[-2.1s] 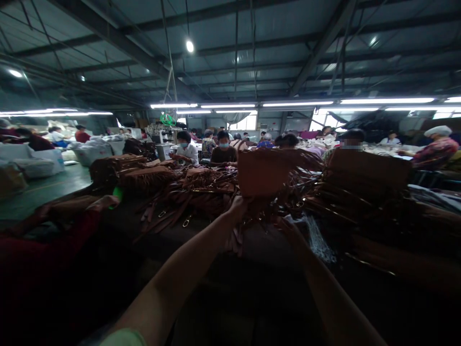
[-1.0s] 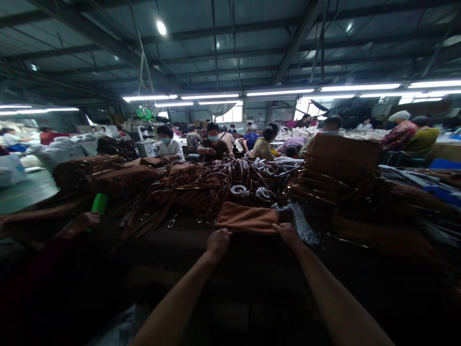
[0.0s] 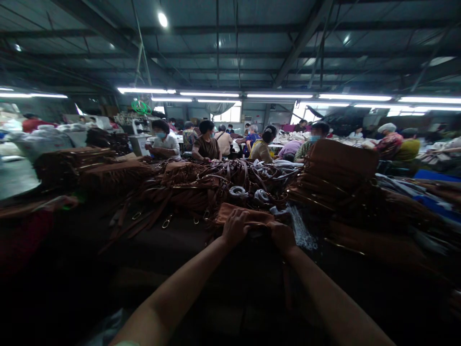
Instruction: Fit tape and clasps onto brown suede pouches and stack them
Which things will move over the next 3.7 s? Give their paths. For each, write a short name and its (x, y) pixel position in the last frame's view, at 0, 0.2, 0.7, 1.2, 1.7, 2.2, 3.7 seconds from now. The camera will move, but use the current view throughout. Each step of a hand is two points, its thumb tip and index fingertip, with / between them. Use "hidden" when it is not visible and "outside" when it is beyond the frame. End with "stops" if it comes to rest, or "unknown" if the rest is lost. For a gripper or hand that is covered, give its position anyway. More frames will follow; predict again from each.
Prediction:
left hand: (248, 224)/(250, 218) (259, 239)/(262, 239) (260, 226)/(262, 228) (252, 227)/(253, 223) (260, 232)/(262, 229) (259, 235)/(265, 232) (259, 230)/(261, 232)

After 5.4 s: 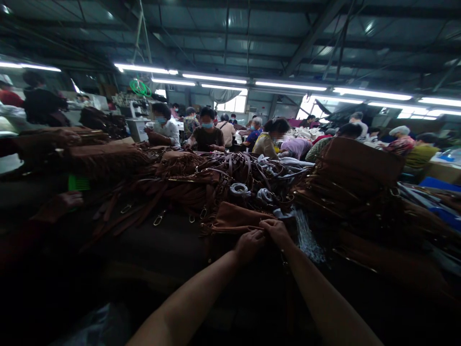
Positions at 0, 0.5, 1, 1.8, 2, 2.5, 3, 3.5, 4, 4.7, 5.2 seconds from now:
coiled white tape with clasps: (240, 189) (240, 189) (240, 189) (240, 189) (240, 189) (240, 189) (240, 189) (240, 189) (240, 189) (244, 189) (239, 213)
left hand: (265, 242)/(270, 240) (263, 238)/(265, 242) (262, 234)/(265, 236) (261, 236)/(261, 235) (262, 235)/(261, 235) (264, 237)/(263, 236) (262, 235)/(261, 235) (257, 228)/(257, 229) (249, 207)/(248, 208) (248, 190)/(245, 188) (250, 216)/(250, 213)
right hand: (262, 221)/(260, 225) (327, 215)/(324, 215) (269, 240)/(268, 245) (264, 237)/(266, 240) (265, 240)/(266, 240) (268, 238)/(265, 240) (265, 249)/(262, 242) (262, 230)/(261, 231) stops

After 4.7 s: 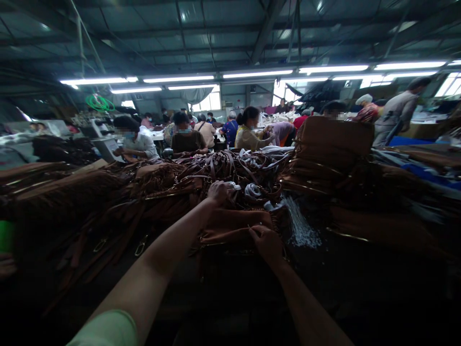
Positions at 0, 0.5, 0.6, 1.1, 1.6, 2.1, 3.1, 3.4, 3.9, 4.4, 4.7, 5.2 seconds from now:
coiled white tape with clasps: (228, 190) (226, 218) (221, 218) (221, 220) (222, 222) (222, 222) (222, 222) (222, 222) (222, 222) (222, 222) (222, 222) (225, 219)
left hand: (232, 191)/(229, 189) (238, 218)/(237, 216) (246, 218)/(244, 214) (246, 221)/(250, 221) (248, 225)/(252, 224) (254, 223)/(252, 224) (253, 226)/(257, 226) (253, 226)/(258, 225) (254, 226)/(258, 225) (252, 227)/(258, 226) (252, 228)/(258, 228) (227, 217)/(221, 210)
right hand: (252, 229)/(250, 228) (252, 228)/(250, 230) (252, 227)/(250, 229) (252, 227)/(252, 231) (252, 226)/(251, 230) (252, 225)/(252, 230) (269, 208)/(269, 210) (258, 223)/(258, 223) (258, 224)/(256, 224) (259, 225)/(257, 231) (262, 229)/(258, 231) (254, 225)/(253, 217)

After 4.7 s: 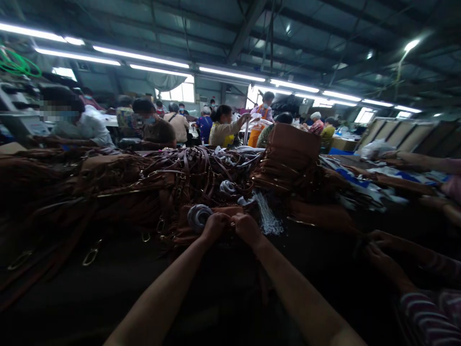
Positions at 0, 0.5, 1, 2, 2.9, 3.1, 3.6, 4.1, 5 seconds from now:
left hand: (228, 221)/(233, 221) (204, 212)/(197, 205) (194, 221)/(193, 216) (200, 217)/(191, 211) unknown
right hand: (237, 221)/(234, 223) (231, 218)/(229, 211) (209, 223)/(207, 224) (208, 223)/(204, 225) (206, 210)/(208, 213) (205, 209)/(212, 209) (209, 211)/(210, 211) (210, 209)/(210, 211) (206, 210)/(208, 211)

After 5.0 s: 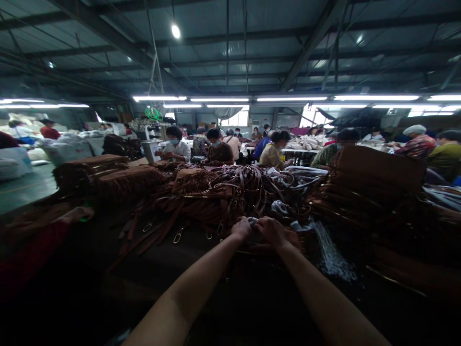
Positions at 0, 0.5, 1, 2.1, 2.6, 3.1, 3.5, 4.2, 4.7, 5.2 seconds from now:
coiled white tape with clasps: (252, 223) (252, 225) (252, 226) (251, 226) (251, 227) (251, 228) (256, 225) (260, 228) stops
right hand: (258, 225)/(260, 226) (255, 232)/(255, 233) (254, 233)/(254, 235) (254, 233)/(253, 235) (249, 240)/(254, 241) (252, 239)/(253, 237) (260, 232)/(259, 232) (268, 235)/(265, 235) (267, 240)/(265, 239) (267, 243)/(269, 245)

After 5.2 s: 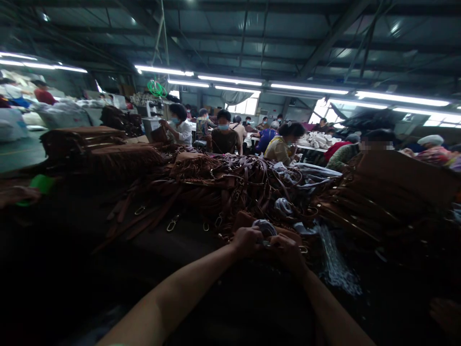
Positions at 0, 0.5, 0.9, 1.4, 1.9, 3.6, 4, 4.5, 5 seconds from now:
left hand: (266, 247)/(263, 243) (266, 246)/(263, 243) (265, 246)/(260, 241) (264, 247)/(259, 240) (263, 246)/(260, 238) (270, 224)/(265, 221) (268, 229)/(267, 224) stops
right hand: (270, 245)/(271, 247) (266, 241)/(264, 243) (266, 235)/(268, 232) (265, 242)/(262, 241) unknown

